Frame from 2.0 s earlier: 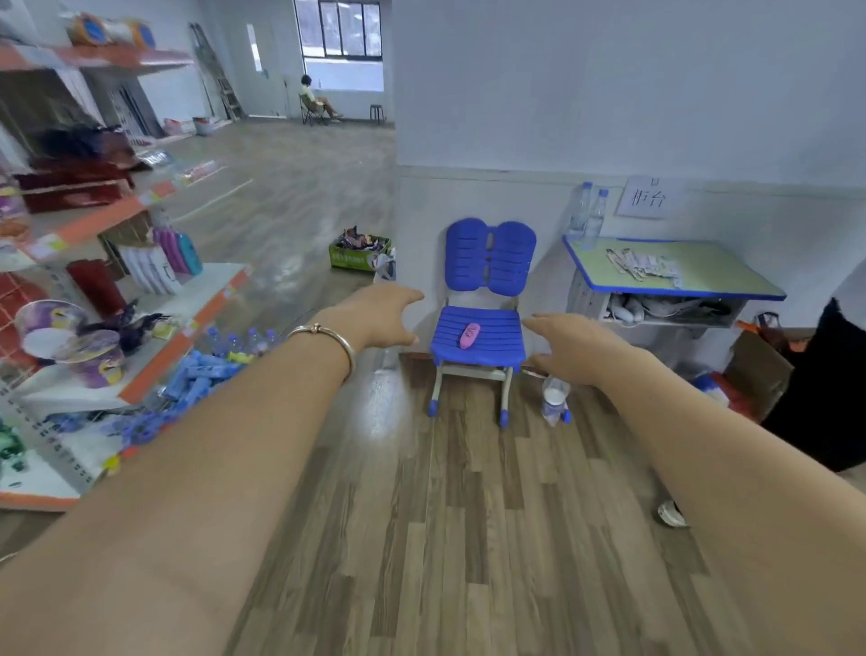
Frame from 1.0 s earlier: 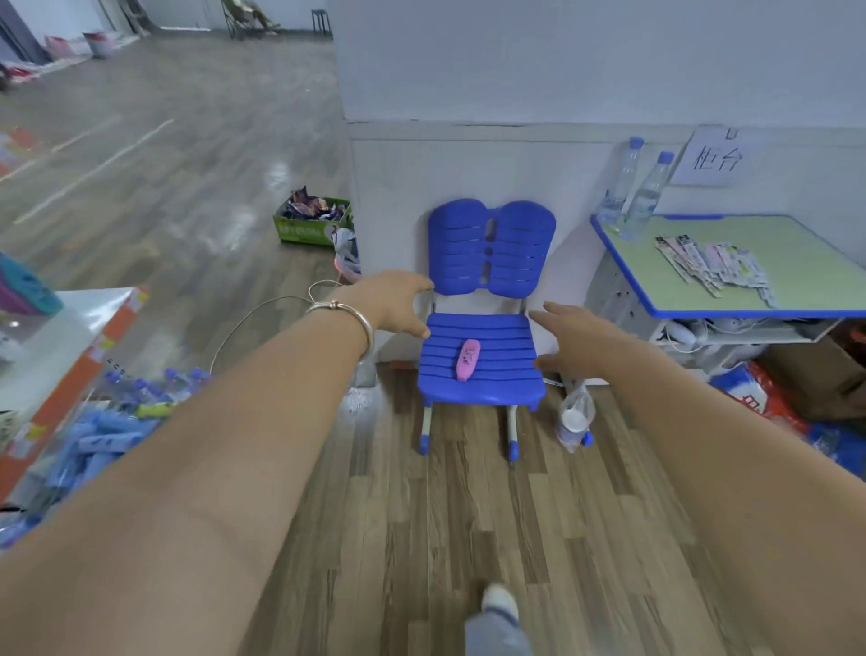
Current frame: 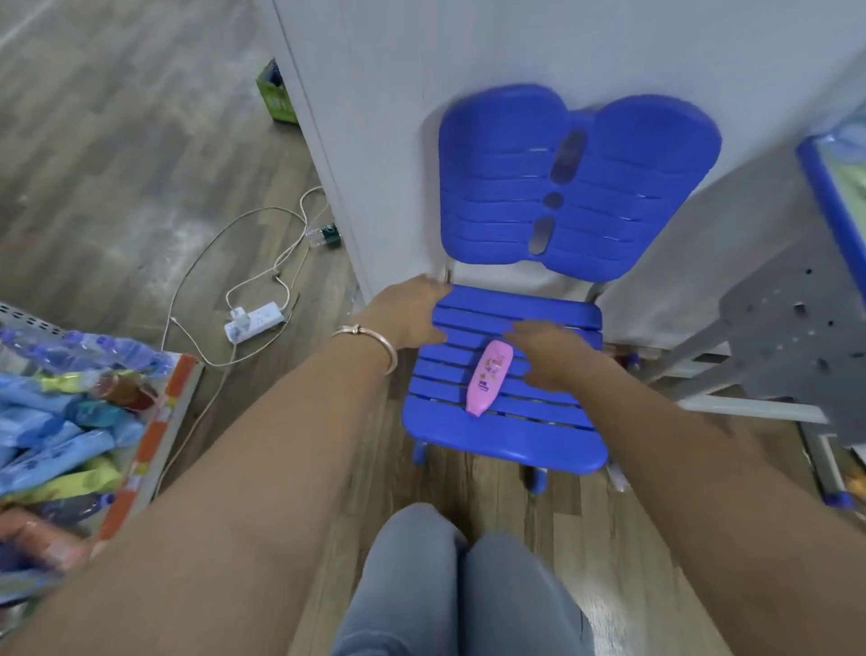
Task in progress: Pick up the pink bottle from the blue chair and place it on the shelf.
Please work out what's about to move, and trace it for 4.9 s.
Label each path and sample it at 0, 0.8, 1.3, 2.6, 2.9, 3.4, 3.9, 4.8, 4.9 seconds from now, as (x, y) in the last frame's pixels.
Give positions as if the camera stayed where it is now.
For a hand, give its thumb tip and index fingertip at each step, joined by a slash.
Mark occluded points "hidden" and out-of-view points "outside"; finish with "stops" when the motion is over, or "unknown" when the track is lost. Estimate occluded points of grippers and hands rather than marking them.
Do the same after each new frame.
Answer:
pink bottle: (489, 377) (485, 382) (419, 262) outside outside outside outside stops
left hand: (448, 336)/(447, 285) (419, 316)/(418, 279) (305, 219)/(302, 164) outside outside outside outside outside outside
right hand: (527, 364)/(509, 332) (488, 395)/(473, 373) (408, 271)/(429, 257) outside outside outside outside outside outside

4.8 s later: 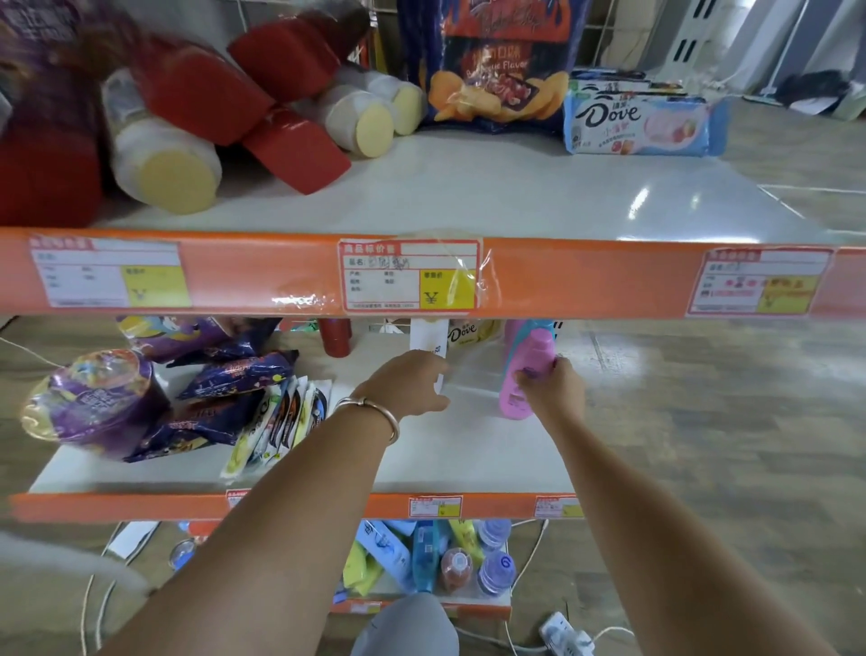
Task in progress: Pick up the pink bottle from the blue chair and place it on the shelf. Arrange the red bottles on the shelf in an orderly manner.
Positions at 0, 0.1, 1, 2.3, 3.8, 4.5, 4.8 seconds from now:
red shampoo bottle: (200, 89) (200, 89) (200, 89) (200, 89) (248, 89) outside outside
red shampoo bottle: (298, 49) (298, 49) (298, 49) (298, 49) outside outside hidden
left hand: (448, 397)/(441, 373) (447, 401)/(442, 373) (449, 418)/(443, 387) outside/(89, 45) (181, 93)/(234, 35) outside outside
right hand: (520, 375)/(542, 373) (518, 373)/(543, 371) (509, 368)/(544, 361) (235, 113)/(210, 23) (275, 41)/outside outside unknown

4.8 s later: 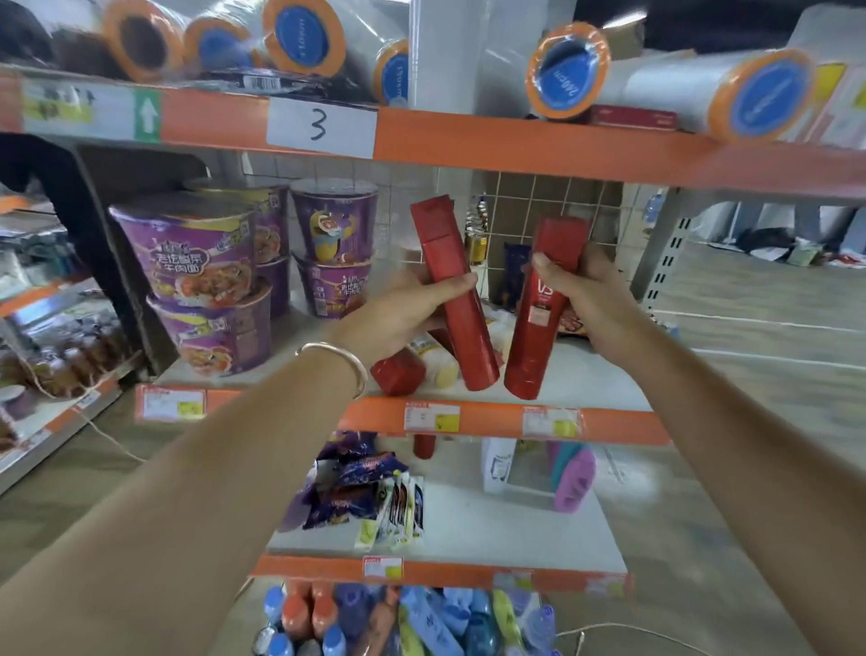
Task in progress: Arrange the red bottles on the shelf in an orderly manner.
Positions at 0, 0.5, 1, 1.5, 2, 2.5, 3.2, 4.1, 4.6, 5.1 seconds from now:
red shampoo bottle: (456, 293) (464, 474) (435, 526) (412, 524) (419, 513) (425, 510) (435, 477) (430, 438) (423, 441) (421, 444)
red shampoo bottle: (544, 307) (581, 464) (540, 544) (455, 495) (440, 438) (423, 438) (422, 428) hidden hidden hidden
left hand: (474, 282)/(471, 279) (488, 487)/(495, 461) (467, 557)/(457, 514) (428, 541)/(413, 505) (428, 528)/(424, 501) (430, 526)/(431, 502) (447, 492)/(435, 455) (429, 445)/(426, 431) (421, 444)/(417, 432) (424, 451)/(411, 434)
right hand: (529, 259)/(535, 247) (561, 413)/(560, 383) (522, 514)/(520, 484) (451, 485)/(454, 455) (439, 435)/(445, 415) (420, 434)/(425, 410) (453, 500)/(439, 480) (427, 455)/(435, 440) (420, 454)/(430, 439) (426, 463)/(433, 449)

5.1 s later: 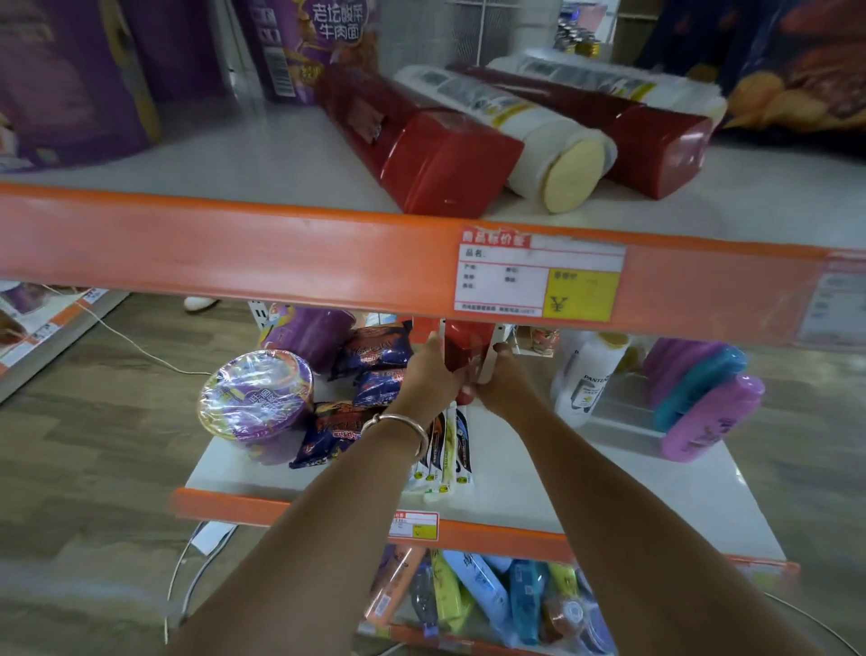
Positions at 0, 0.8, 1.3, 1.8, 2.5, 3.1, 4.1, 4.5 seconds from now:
red shampoo bottle: (467, 354) (481, 372) stops
white Pantene bottle: (528, 139) (528, 139) (528, 139) (457, 71) (472, 76) outside outside hidden
white Pantene bottle: (616, 85) (616, 85) (616, 85) (603, 69) (644, 9) outside outside hidden
left hand: (473, 364)/(452, 338) (655, 485)/(633, 460) (692, 73)/(666, 97) (603, 136)/(568, 164) (585, 153)/(547, 179) outside outside unknown
right hand: (474, 382)/(484, 362) (650, 550)/(612, 482) outside (688, 131)/(696, 105) (698, 78)/(717, 20) outside outside unknown

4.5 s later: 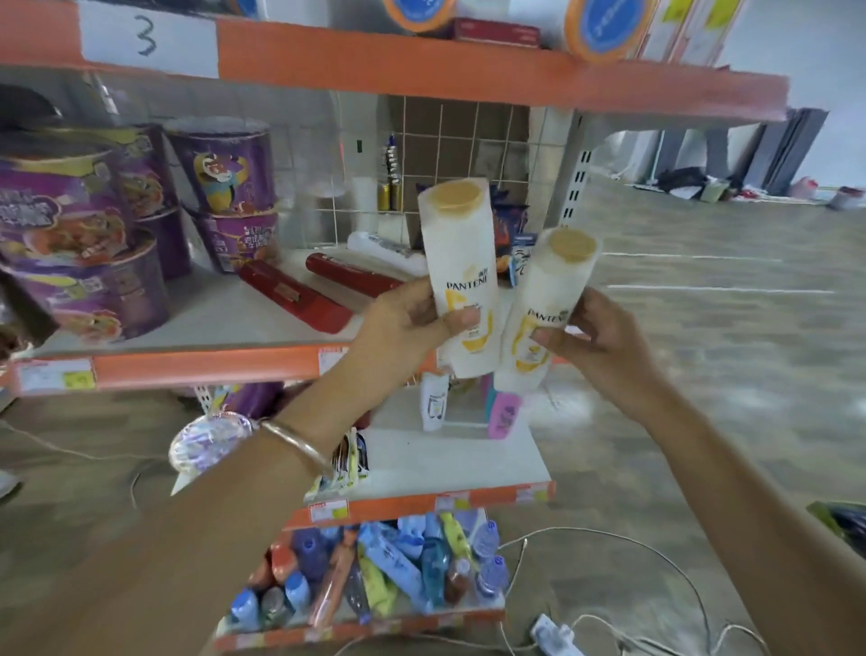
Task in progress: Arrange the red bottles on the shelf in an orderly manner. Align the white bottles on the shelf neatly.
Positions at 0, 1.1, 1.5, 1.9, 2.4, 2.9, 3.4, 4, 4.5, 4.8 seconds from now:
white Pantene bottle: (461, 279) (421, 442) (427, 437) (430, 439) (442, 424) stops
white Pantene bottle: (544, 311) (445, 421) (438, 402) (440, 394) stops
left hand: (467, 318)/(468, 293) (419, 466)/(420, 450) (430, 459)/(427, 443) (433, 460)/(428, 443) (448, 442)/(442, 428) (444, 441)/(429, 428) (397, 471)/(379, 449) (346, 413)/(349, 408) (283, 322)/(303, 298) (315, 336)/(322, 298)
right hand: (533, 337)/(540, 302) (441, 438)/(444, 421) (436, 423)/(443, 413) (435, 418)/(453, 388) (441, 456)/(446, 440) (441, 448)/(448, 431) (435, 484)/(432, 453) (418, 425)/(417, 412) (422, 315)/(412, 316) (404, 305)/(393, 303)

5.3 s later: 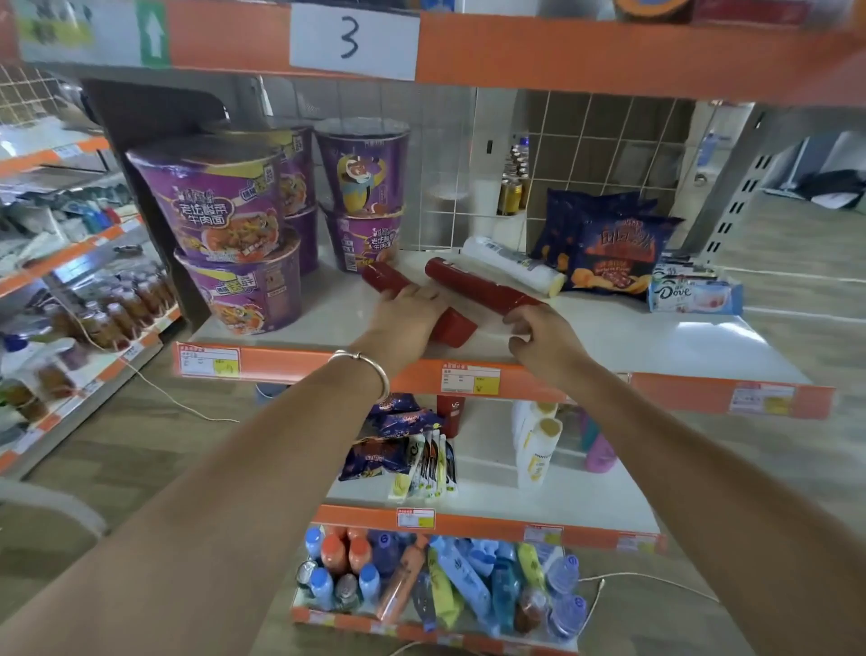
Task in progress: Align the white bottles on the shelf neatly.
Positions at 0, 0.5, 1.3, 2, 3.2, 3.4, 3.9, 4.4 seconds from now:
red shampoo bottle: (418, 303) (421, 304) (477, 276) (477, 463) (466, 572) (456, 543) (485, 523) (460, 515)
red shampoo bottle: (483, 291) (486, 295) (570, 287) (543, 467) (523, 544) (515, 526) (535, 460) (545, 591)
left hand: (439, 340)/(448, 294) (432, 328)/(451, 288) (494, 286)/(484, 259) (483, 448)/(494, 427) (503, 494)/(501, 519) (479, 466)/(484, 488) (491, 435)/(499, 451) (451, 419)/(473, 445)
right hand: (516, 340)/(503, 321) (521, 340)/(539, 295) (621, 251)/(634, 250) (540, 437)/(553, 414) (572, 420)/(504, 447) (561, 443)/(504, 473) (583, 421)/(523, 424) (477, 574)/(482, 512)

